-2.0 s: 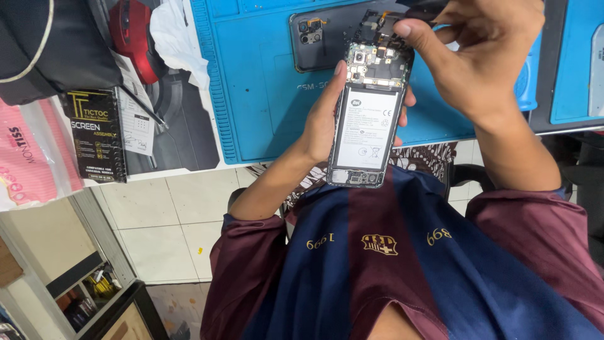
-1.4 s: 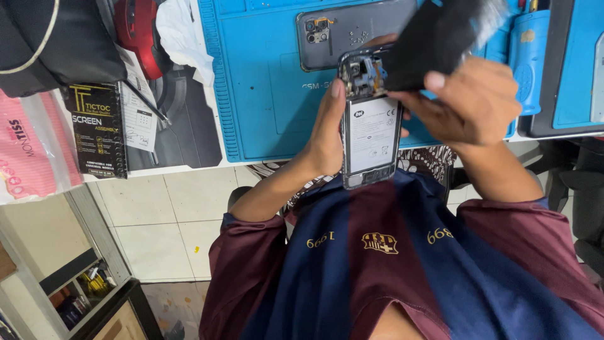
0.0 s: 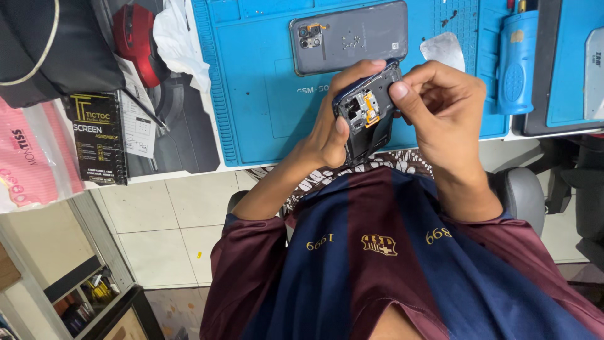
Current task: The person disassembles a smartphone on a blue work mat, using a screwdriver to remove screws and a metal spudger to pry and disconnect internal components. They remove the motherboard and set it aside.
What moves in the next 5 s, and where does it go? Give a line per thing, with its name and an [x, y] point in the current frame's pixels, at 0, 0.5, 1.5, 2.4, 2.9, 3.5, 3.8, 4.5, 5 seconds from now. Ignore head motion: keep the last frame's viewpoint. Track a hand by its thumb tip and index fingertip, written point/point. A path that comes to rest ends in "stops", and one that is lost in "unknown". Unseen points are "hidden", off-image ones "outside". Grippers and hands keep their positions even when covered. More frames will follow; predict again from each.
opened smartphone with exposed battery: [367, 113] [364, 112] [351, 94] [354, 93] [337, 113] [357, 114] [360, 117] [358, 118] [385, 109]
motherboard cover plate with black film: [370, 110] [368, 108] [370, 127] [420, 14] [371, 26] [301, 43] [308, 44] [343, 26] [343, 26]
left hand: [342, 120]/[373, 64] [337, 120]/[367, 65] [319, 109]/[354, 50] [329, 111]/[307, 48] [316, 148]/[294, 76] [331, 145]/[312, 87] [335, 148]/[317, 89] [310, 132]/[342, 66] [332, 83]/[366, 103]
right hand: [394, 85]/[399, 93] [392, 88]/[397, 98] [391, 111]/[399, 121] outside unknown

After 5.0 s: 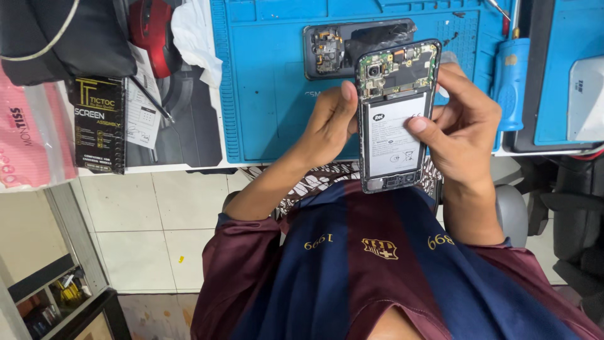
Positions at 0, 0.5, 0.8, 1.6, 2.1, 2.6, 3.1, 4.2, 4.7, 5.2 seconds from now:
opened smartphone with exposed battery: [394, 116] [390, 115] [389, 117] [389, 114] [388, 112] [389, 107] [384, 100] [388, 77] stops
left hand: [348, 90]/[376, 112] [343, 89]/[359, 118] [339, 84]/[373, 107] [344, 89]/[345, 126] [348, 88]/[357, 123] [383, 104]/[386, 92] [384, 97]/[382, 83] [386, 94]/[379, 80] [388, 95]/[382, 80] [388, 96]/[384, 78]
right hand: [410, 117]/[426, 72] [403, 117]/[419, 69] [403, 120]/[422, 71] [405, 112]/[418, 73] [403, 109]/[411, 74] [403, 105]/[414, 69] [404, 93]/[424, 63] [403, 72]/[415, 68] [404, 71]/[416, 64] [407, 70]/[417, 67]

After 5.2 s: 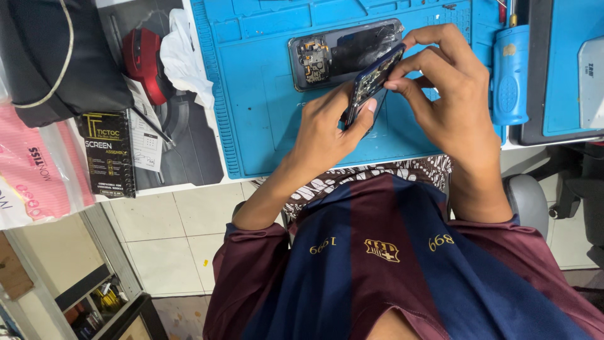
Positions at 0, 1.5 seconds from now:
opened smartphone with exposed battery: [373, 87] [362, 104]
left hand: [373, 104]/[367, 86] [358, 100]/[364, 85]
right hand: [390, 76]/[399, 73] [399, 89]/[414, 65]

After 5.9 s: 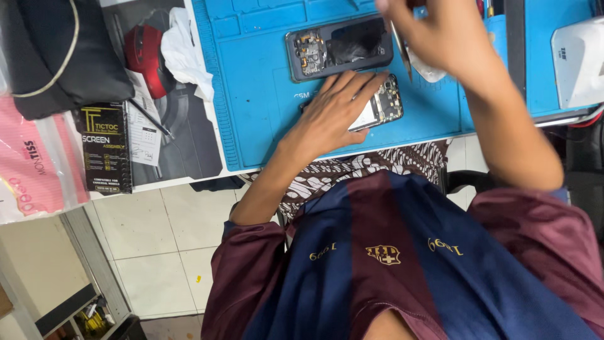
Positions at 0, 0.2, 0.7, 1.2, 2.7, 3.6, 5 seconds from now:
opened smartphone with exposed battery: [361, 104] [361, 103] [359, 110] [351, 87] [372, 108] [375, 109] [368, 103]
silver metal blade pry tool: hidden [422, 88] [451, 73] [521, 15] [468, 60] [453, 52] [474, 83]
left hand: [365, 134]/[383, 72] [363, 131]/[378, 66] [365, 113]/[366, 79] [347, 77]/[337, 42] [362, 90]/[349, 65] [364, 89]/[353, 67] [359, 87]/[348, 64]

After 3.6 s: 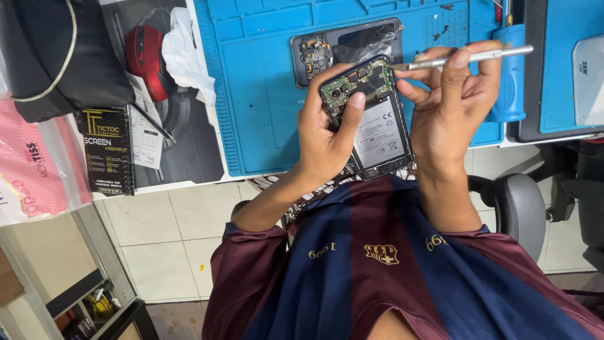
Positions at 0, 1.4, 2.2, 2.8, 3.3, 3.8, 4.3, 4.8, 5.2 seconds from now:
opened smartphone with exposed battery: [371, 119] [363, 114] [364, 117] [363, 114] [365, 118] [362, 114] stops
silver metal blade pry tool: [461, 59] [480, 99] [462, 67] [529, 44] [432, 85] [439, 87] [457, 101] [439, 101] [435, 92]
right hand: [463, 53]/[457, 55] [458, 90]/[475, 86] [467, 63]/[460, 62] [481, 51]/[478, 43] [403, 67]/[399, 61] [422, 68]/[414, 66] [424, 80]/[427, 85] [390, 92]/[414, 72] [392, 79]/[402, 75]

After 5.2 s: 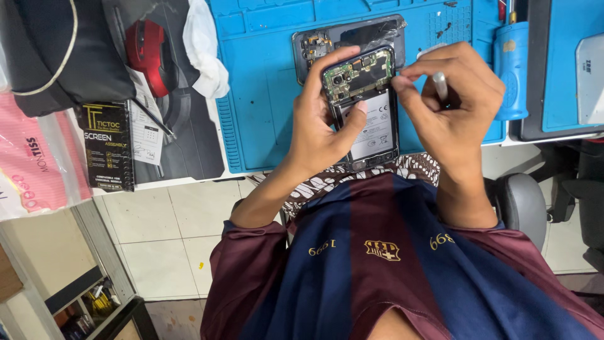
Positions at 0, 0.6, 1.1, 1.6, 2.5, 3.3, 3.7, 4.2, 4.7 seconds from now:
silver metal blade pry tool: [442, 90] [400, 111] [400, 101] [399, 95] [402, 91] [404, 76] [391, 92] [395, 76] [405, 81]
right hand: [398, 76]/[408, 72] [374, 91]/[381, 85] [369, 91]/[385, 81] [379, 90]/[385, 80] [382, 89]/[382, 72] [379, 83]/[386, 68] [389, 86]/[379, 77] [384, 84]/[387, 71] [390, 86]/[388, 68]

